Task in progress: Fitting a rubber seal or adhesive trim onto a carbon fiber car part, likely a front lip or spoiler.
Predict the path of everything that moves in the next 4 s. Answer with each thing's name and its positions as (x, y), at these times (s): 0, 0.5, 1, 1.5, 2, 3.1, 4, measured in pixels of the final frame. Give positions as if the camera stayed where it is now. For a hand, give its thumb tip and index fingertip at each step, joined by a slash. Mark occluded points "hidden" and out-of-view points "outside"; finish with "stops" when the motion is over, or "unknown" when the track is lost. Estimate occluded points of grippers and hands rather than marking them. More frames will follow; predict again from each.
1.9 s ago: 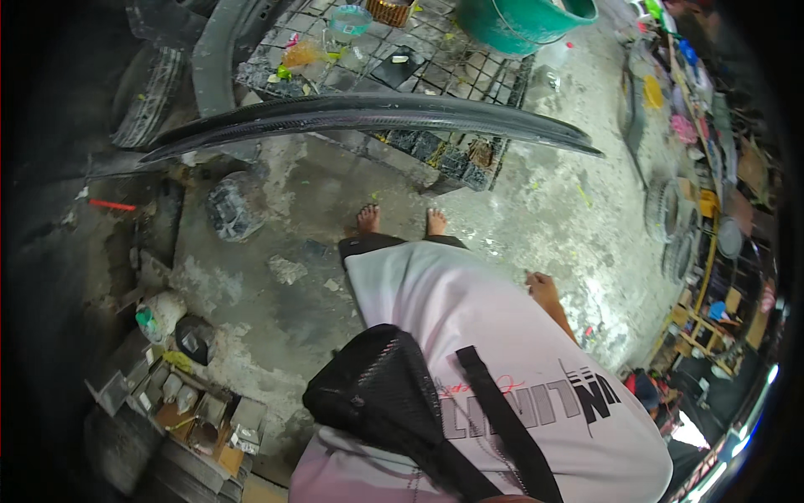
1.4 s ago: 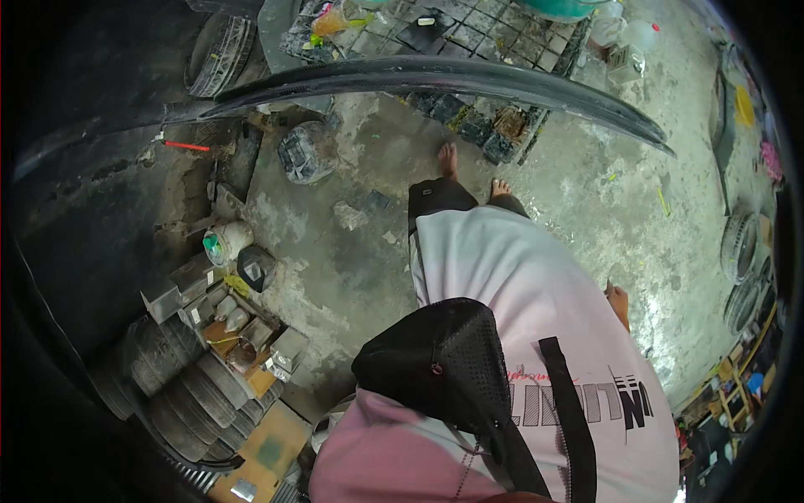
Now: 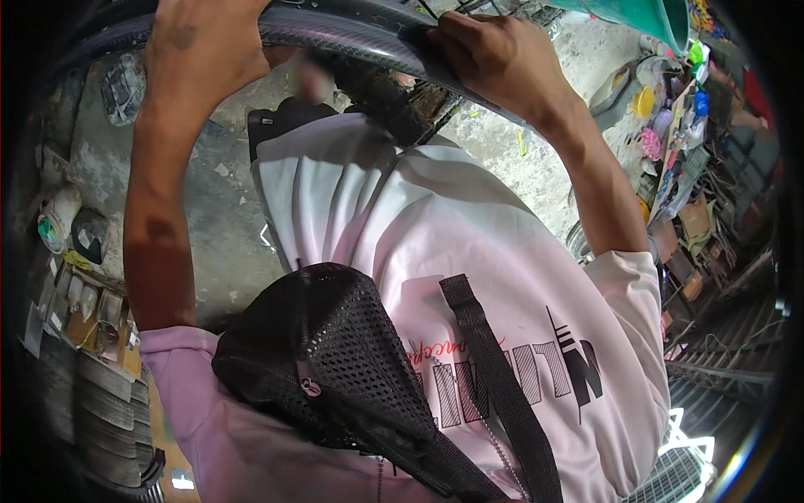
long curved carbon fiber spoiler: (345, 25) (349, 28) (347, 24) (351, 25) (353, 25) (365, 25) (368, 25)
left hand: (292, 31)/outside (296, 20)/outside (298, 19)/outside (301, 27)/outside (296, 11)/outside (298, 15)/outside (283, 4)/outside
right hand: (434, 39)/(450, 38) (433, 49)/(446, 49) (427, 34)/(448, 36) (421, 31)/(441, 38) (411, 24)/(434, 22) (421, 27)/(427, 21) (453, 35)/(454, 31)

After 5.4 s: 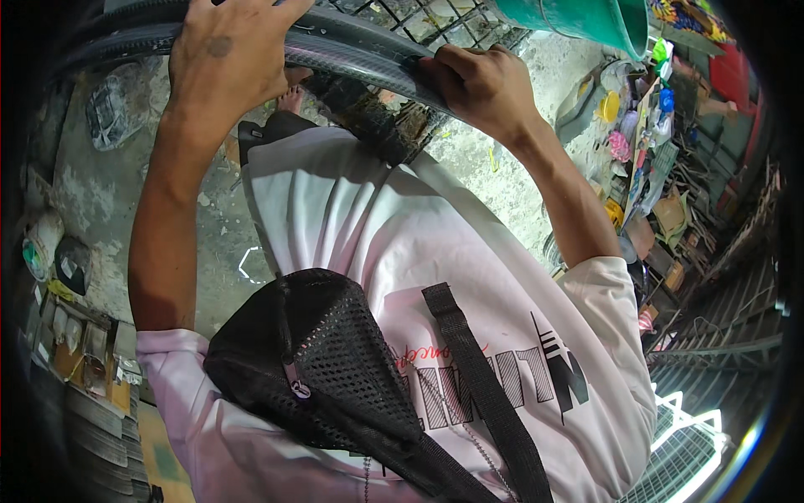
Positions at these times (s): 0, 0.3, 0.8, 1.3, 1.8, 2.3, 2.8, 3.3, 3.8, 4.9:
long curved carbon fiber spoiler: (339, 45) (330, 47) (336, 62) (382, 91) (385, 86) (381, 86) (358, 98) (383, 103) (420, 101) (450, 96)
small metal blade: hidden hidden hidden (552, 186) (564, 131) (549, 110) (517, 123) (528, 117) hidden hidden
left hand: (303, 50)/(301, 3) (306, 64)/(304, 6) (269, 74)/(301, 5) (325, 112)/(368, 76) (355, 131)/(390, 95) (270, 120)/(303, 75) (308, 135)/(341, 102) (270, 137)/(309, 93) (371, 122)/(420, 99) (379, 106)/(423, 80)
right hand: (425, 65)/(446, 72) (417, 70)/(446, 73) (460, 51)/(454, 61) (572, 187)/(552, 176) (565, 144)/(553, 122) (539, 123)/(535, 110) (503, 127)/(511, 118) (513, 122)/(519, 116) (532, 106)/(534, 105) (548, 93)/(548, 91)

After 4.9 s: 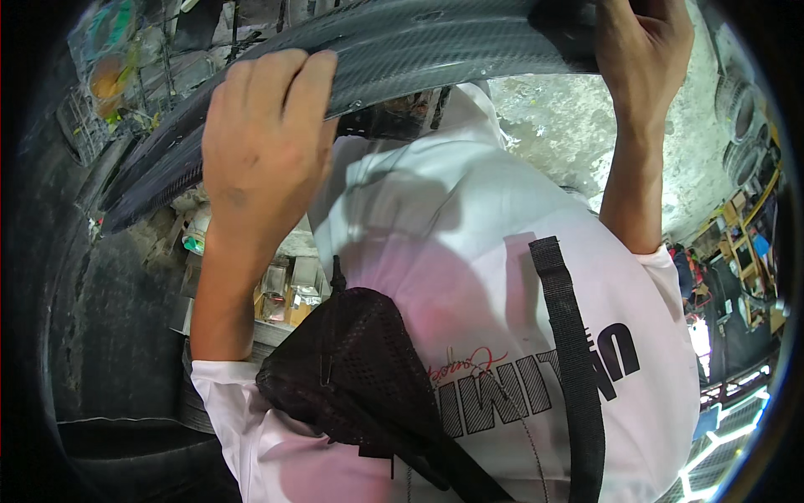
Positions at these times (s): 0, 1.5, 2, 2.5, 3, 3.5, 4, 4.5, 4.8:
long curved carbon fiber spoiler: (371, 57) (465, 45) (444, 24) (428, 20) (439, 22) (469, 26) (494, 24) (492, 26) (484, 29)
left hand: (314, 116)/(331, 56) (284, 125)/(274, 32) (267, 119)/(263, 25) (268, 112)/(266, 20) (273, 112)/(267, 26) (274, 122)/(267, 28) (273, 126)/(266, 30) (271, 126)/(262, 34) (267, 129)/(259, 36)
right hand: outside outside (597, 7)/(603, 3) outside outside outside unknown

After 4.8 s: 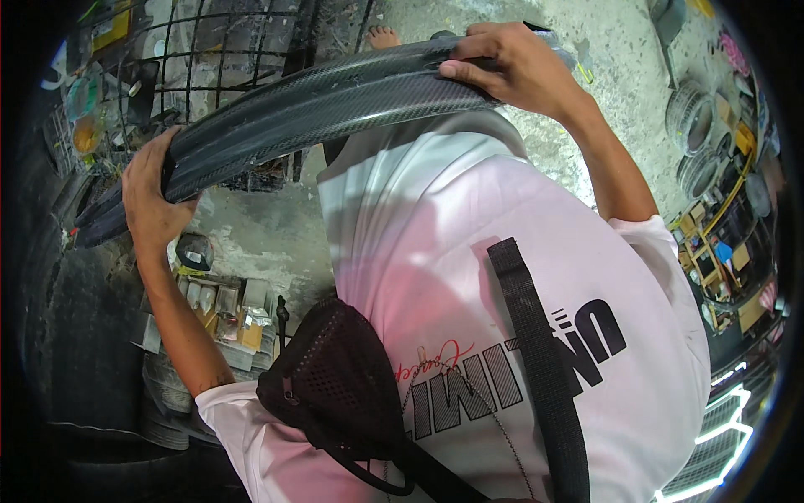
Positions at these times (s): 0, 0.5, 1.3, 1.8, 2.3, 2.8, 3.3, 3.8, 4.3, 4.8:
long curved carbon fiber spoiler: (312, 106) (310, 106) (305, 102) (301, 105) (293, 104) (293, 105) (319, 106) (373, 99) (359, 89) (341, 80)
small metal blade: hidden hidden hidden hidden hidden hidden (602, 40) (541, 143) (529, 144) (557, 167)
left hand: (186, 186)/(174, 124) (189, 184)/(175, 124) (190, 177)/(174, 121) (191, 176)/(173, 122) (190, 172)/(174, 121) (193, 170)/(174, 120) (216, 183)/(194, 115) (406, 85)/(406, 48) (318, 90)/(316, 57) (305, 142)/(290, 107)
right hand: (449, 66)/(463, 62) (432, 68)/(446, 65) (420, 65)/(439, 61) (420, 63)/(429, 53) (428, 62)/(439, 58) (432, 51)/(456, 41) (600, 43)/(594, 51) (541, 139)/(534, 151) (526, 139)/(518, 151) (559, 163)/(549, 172)

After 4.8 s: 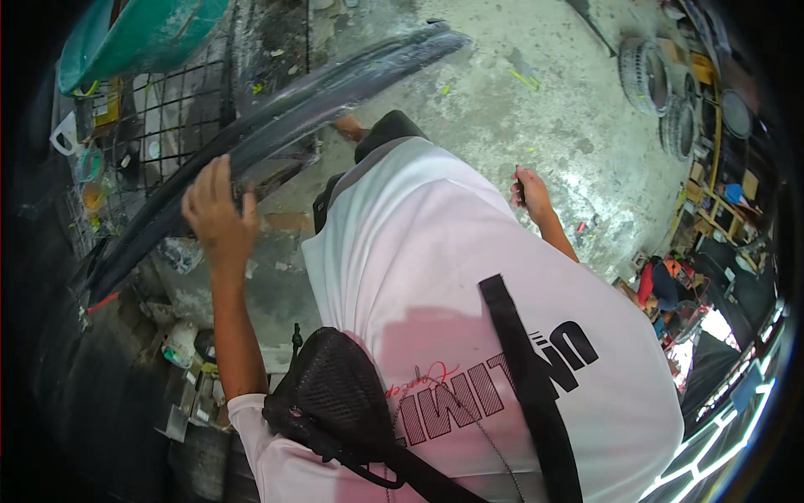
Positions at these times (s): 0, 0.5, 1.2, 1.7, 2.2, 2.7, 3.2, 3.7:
long curved carbon fiber spoiler: (264, 130) (273, 123) (291, 117) (279, 137) (243, 164) (262, 170) (253, 161) (248, 155)
small metal blade: (518, 170) (552, 168) (585, 167) hidden hidden hidden hidden hidden
left hand: (248, 187)/(227, 155) (292, 162)/(275, 126) (314, 134)/(309, 102) (159, 227)/(144, 249) (143, 207)/(137, 241) (138, 231)/(142, 264) (134, 223)/(137, 260) (138, 228)/(142, 229)
right hand: (518, 165)/(512, 178) (527, 199)/(524, 200) (581, 164)/(578, 173) (462, 53)/(462, 54) (367, 85)/(366, 75) (387, 90)/(376, 82) (392, 77)/(380, 72) (366, 80)/(366, 70)

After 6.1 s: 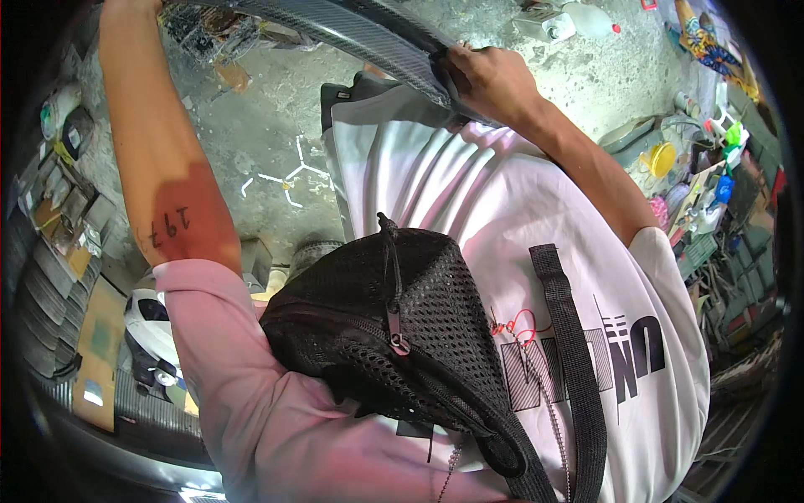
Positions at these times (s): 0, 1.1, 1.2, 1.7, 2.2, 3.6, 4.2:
long curved carbon fiber spoiler: (308, 13) (351, 34) (345, 35) (326, 39) (307, 37) (318, 41) (300, 31)
right hand: (452, 67)/(453, 63) (452, 80)/(459, 82) (438, 76)/(444, 76) (440, 91)/(439, 78) (452, 100)/(451, 87) (455, 108)/(453, 89) (451, 98)/(454, 91)

